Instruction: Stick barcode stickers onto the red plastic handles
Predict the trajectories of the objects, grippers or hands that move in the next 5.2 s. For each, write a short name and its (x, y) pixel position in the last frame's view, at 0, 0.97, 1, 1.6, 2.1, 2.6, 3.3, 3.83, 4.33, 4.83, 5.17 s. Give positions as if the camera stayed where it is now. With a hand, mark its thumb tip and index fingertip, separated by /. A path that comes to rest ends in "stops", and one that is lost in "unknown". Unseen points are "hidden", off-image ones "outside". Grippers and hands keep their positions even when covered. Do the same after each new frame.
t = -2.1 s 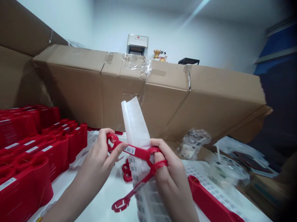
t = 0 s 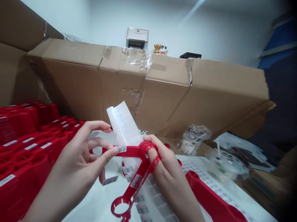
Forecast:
bunch of red plastic handles: (138, 165) (137, 166) (137, 166) (137, 168) (133, 155) (138, 147) (147, 148) (141, 155) (137, 154) (139, 147) (143, 151)
white barcode sticker sheet: (133, 151) (131, 151) (131, 151) (131, 152) (133, 136) (139, 130) (151, 153) (141, 150) (138, 149) (145, 156) (149, 158)
small barcode sticker: (136, 181) (134, 184) (134, 184) (134, 186) (136, 171) (138, 161) (149, 162) (139, 172) (132, 171) (142, 164) hidden
small barcode sticker: (121, 149) (120, 155) (120, 155) (120, 155) (124, 145) (128, 140) (137, 140) (127, 143) (124, 142) (131, 142) (139, 150)
left hand: (121, 143)/(109, 129) (120, 148)/(111, 133) (120, 148)/(111, 133) (121, 148)/(111, 133) (122, 139)/(111, 128) (118, 136)/(108, 125) (88, 132)/(101, 122) (127, 138)/(112, 121) (131, 140)/(114, 124) (115, 128)/(113, 124) (114, 139)/(113, 126)
right hand: (145, 141)/(134, 145) (143, 141)/(135, 151) (142, 141)/(135, 152) (142, 144)/(133, 152) (144, 153)/(133, 144) (151, 144)/(141, 142) (159, 136)/(153, 140) (151, 136)/(142, 140) (146, 138)/(137, 140) (150, 136)/(145, 138) (149, 139)/(147, 140)

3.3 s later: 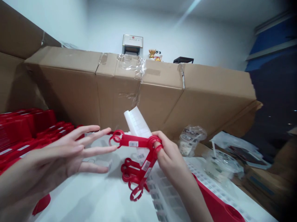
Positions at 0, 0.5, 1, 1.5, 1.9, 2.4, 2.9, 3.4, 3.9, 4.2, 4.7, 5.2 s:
bunch of red plastic handles: (143, 151) (137, 158) (134, 157) (135, 151) (138, 154) (144, 155) (138, 165) (132, 174) stops
white barcode sticker sheet: (148, 155) (137, 153) (134, 152) (142, 159) (145, 160) (147, 160) (134, 160) (121, 160) stops
small barcode sticker: (146, 165) (135, 175) (129, 175) (138, 167) hidden hidden hidden hidden hidden hidden hidden hidden
small barcode sticker: (134, 144) (124, 147) (120, 146) (127, 145) (135, 153) (135, 167) (136, 183) (130, 206) (130, 206) (129, 206) (130, 207) (129, 209)
left hand: (85, 137)/(98, 127) (124, 142)/(108, 126) (128, 144)/(111, 129) (112, 133)/(109, 129) (110, 143)/(110, 130) (116, 161)/(115, 135) (95, 139)/(87, 129) (105, 156)/(99, 151) (108, 156)/(99, 154) (106, 157)/(95, 158) (106, 157)/(96, 159) (106, 158)/(94, 161)
right hand: (154, 139)/(149, 143) (146, 139)/(138, 143) (142, 142)/(133, 143) (146, 139)/(141, 142) (144, 142)/(143, 143) (147, 145)/(146, 145) (142, 148)/(135, 154) (132, 160)/(129, 167) (133, 159)/(131, 167) (132, 158)/(130, 168) stops

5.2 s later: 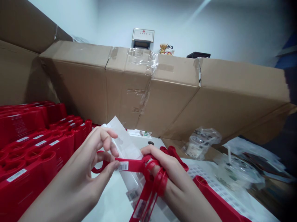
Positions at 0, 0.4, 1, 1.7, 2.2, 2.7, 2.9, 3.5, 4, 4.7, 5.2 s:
bunch of red plastic handles: (144, 175) (145, 175) (145, 168) (152, 158) (155, 162) (153, 158) (153, 158) (150, 166) (149, 171) stops
white barcode sticker sheet: (131, 158) (131, 158) (137, 148) (149, 155) (156, 154) (157, 153) (156, 153) (145, 157) (141, 160) (141, 162) (141, 163)
small barcode sticker: (140, 210) (141, 211) (136, 192) hidden hidden hidden hidden hidden hidden hidden hidden
small barcode sticker: (123, 166) (123, 166) (127, 150) (143, 153) hidden hidden hidden hidden hidden hidden hidden
small barcode sticker: hidden hidden hidden hidden hidden hidden hidden (133, 148) (131, 152) stops
small barcode sticker: hidden hidden hidden hidden hidden hidden hidden (129, 180) (122, 192) stops
left hand: (117, 155)/(105, 157) (119, 155)/(113, 153) (131, 143)/(118, 130) (116, 146)/(113, 138) (124, 142)/(115, 132) (143, 153)/(141, 159) (142, 152)/(139, 159) (134, 144)/(127, 159) (133, 146)/(126, 162) stops
right hand: (144, 160)/(139, 168) (146, 163)/(140, 166) (154, 156)/(143, 157) (155, 143)/(150, 143) (164, 138)/(157, 142) (167, 143)/(161, 143) (167, 142)/(160, 142) (153, 150)/(146, 150) (151, 150)/(145, 156) (151, 152)/(143, 155) (151, 150)/(143, 154)

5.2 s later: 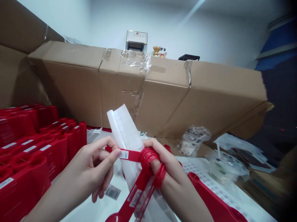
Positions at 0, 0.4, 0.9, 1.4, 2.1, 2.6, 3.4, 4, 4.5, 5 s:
bunch of red plastic handles: (142, 171) (142, 170) (139, 161) (139, 163) (146, 163) (143, 171) (144, 175) (143, 175) (145, 175) (140, 172)
white barcode sticker sheet: (134, 163) (135, 162) (141, 153) (141, 152) (147, 144) (137, 147) (135, 148) (135, 149) (136, 148) (133, 145)
small barcode sticker: (124, 155) (124, 152) (129, 146) (127, 147) (139, 161) (133, 177) (134, 184) (133, 186) (133, 186) (127, 178)
small barcode sticker: (113, 192) (115, 182) (104, 122) (108, 124) (105, 128) (124, 146) (127, 158) (127, 159) (127, 159) (123, 153)
left hand: (125, 145)/(119, 162) (124, 145)/(114, 159) (123, 150)/(102, 134) (117, 138)/(104, 129) (113, 140)/(97, 128) (120, 145)/(121, 140) (126, 153)/(127, 157) (125, 156)/(126, 158) (124, 155)/(125, 156) (129, 146)/(119, 137)
right hand: (143, 150)/(135, 154) (144, 148)/(138, 158) (149, 144)/(143, 149) (149, 142)/(143, 150) (157, 142)/(152, 143) (148, 147)/(140, 149) (148, 149)/(140, 153) (148, 149)/(140, 155) (148, 150)/(141, 157) (147, 151)/(139, 152)

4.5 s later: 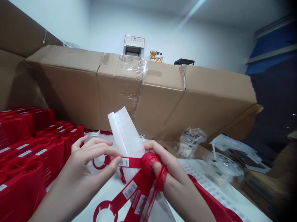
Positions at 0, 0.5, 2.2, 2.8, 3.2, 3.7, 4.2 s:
bunch of red plastic handles: (142, 178) (136, 175) (148, 170) (140, 161) (139, 166) (136, 166) (124, 156)
white barcode sticker sheet: (133, 151) (130, 148) (131, 203) stops
small barcode sticker: (130, 189) (124, 181) hidden hidden hidden hidden hidden
small barcode sticker: (124, 162) (121, 156) hidden hidden hidden hidden hidden
left hand: (122, 158)/(122, 159) (126, 149)/(117, 140) (138, 161)/(146, 167) (145, 167)/(148, 173) (142, 165)/(140, 182) (138, 167)/(130, 181) (124, 159)/(116, 168)
right hand: (145, 153)/(138, 159) (144, 153)/(136, 155) (138, 151)/(140, 149) (143, 149)/(139, 144) (151, 155)/(139, 147) (151, 161)/(138, 158) (142, 149)/(135, 147)

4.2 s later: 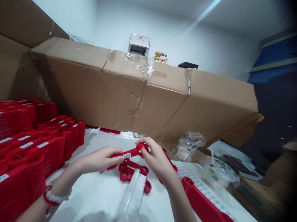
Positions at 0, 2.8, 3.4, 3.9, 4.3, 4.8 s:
bunch of red plastic handles: (128, 155) (115, 169) stops
white barcode sticker sheet: (132, 196) (132, 196) (132, 196) (132, 196) outside (150, 173)
bunch of red plastic handles: (135, 181) (137, 183) (134, 167) (160, 145) (162, 146) (143, 150)
left hand: (126, 158)/(118, 166) (132, 185)/(132, 177) (128, 165)/(126, 167) outside outside/(139, 217) (148, 162)/(143, 147)
right hand: (144, 149)/(137, 147) (148, 180)/(147, 177) (138, 169)/(139, 169) (166, 148)/(166, 153) (171, 148)/(170, 152) (151, 151)/(150, 156)

